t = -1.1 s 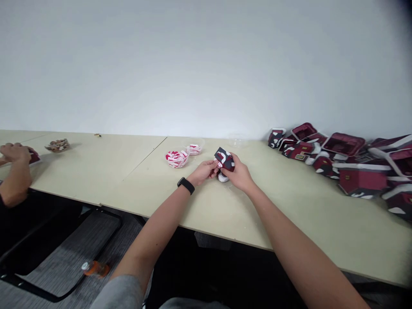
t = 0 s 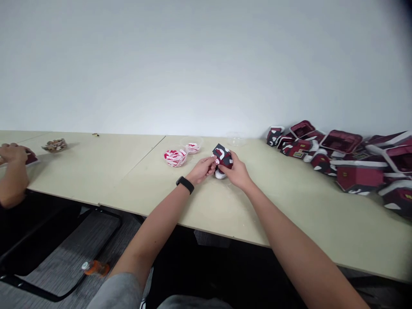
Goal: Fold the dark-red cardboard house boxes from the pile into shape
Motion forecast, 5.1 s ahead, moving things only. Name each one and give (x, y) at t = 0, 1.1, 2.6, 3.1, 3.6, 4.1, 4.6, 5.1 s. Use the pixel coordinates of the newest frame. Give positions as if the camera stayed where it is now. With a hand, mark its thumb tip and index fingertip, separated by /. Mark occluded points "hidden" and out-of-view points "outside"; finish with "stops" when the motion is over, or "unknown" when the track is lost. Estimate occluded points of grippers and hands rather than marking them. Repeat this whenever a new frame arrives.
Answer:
left hand: (218, 156)/(214, 165) (218, 154)/(216, 162) (212, 149)/(209, 160) (215, 150)/(213, 162) (215, 150)/(213, 161) (214, 149)/(212, 162) (215, 150)/(212, 163) (216, 152)/(214, 164)

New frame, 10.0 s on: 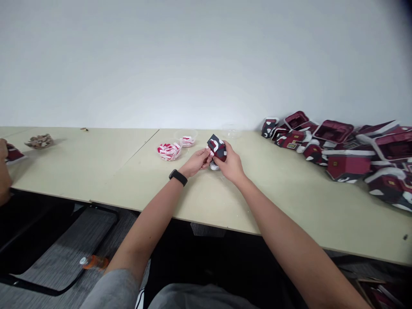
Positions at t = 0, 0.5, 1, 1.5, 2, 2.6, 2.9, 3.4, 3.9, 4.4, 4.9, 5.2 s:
left hand: (212, 147)/(209, 159) (213, 148)/(209, 160) (213, 149)/(209, 160) (213, 148)/(208, 158) (212, 147)/(208, 157) (213, 148)/(208, 158) (213, 149)/(209, 158) (214, 150)/(208, 159) (213, 152)/(205, 157) (213, 154)/(216, 148) stops
right hand: (214, 157)/(220, 141) (215, 158)/(220, 141) (215, 158)/(220, 142) (215, 158)/(220, 142) (216, 156)/(223, 141) (215, 158)/(221, 142) (215, 158)/(221, 142) (215, 159)/(220, 143) (215, 159)/(220, 143) (211, 158)/(216, 148) stops

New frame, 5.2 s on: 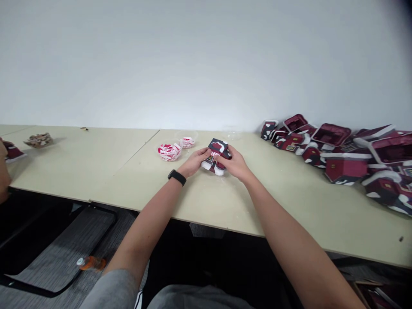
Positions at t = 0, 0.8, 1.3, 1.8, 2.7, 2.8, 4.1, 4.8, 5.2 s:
left hand: (213, 150)/(217, 152) (214, 151)/(210, 156) (213, 153)/(210, 158) (213, 154)/(209, 158) (213, 152)/(214, 150) (212, 151)/(216, 151) (212, 151)/(214, 155) (214, 151)/(210, 164) (214, 152)/(210, 161)

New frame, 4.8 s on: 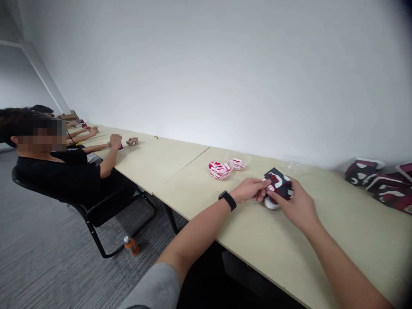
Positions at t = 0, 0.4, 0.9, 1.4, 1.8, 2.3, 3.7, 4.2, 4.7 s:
dark-red cardboard house box: (276, 187) (277, 185) (277, 184) (277, 185) (276, 186) (278, 187) (163, 162) (161, 156) (159, 151)
left hand: (275, 180)/(265, 192) (274, 180)/(265, 189) (275, 182)/(268, 192) (271, 180)/(264, 190) (272, 181)/(273, 175) (274, 182)/(273, 176) (166, 161)/(154, 162) unknown
right hand: (269, 189)/(280, 177) (271, 188)/(281, 175) (272, 189)/(281, 175) (272, 189)/(281, 175) (271, 188)/(277, 179) (273, 183)/(279, 180) (289, 178)/(278, 173) (287, 180)/(274, 176) (284, 178)/(281, 180)

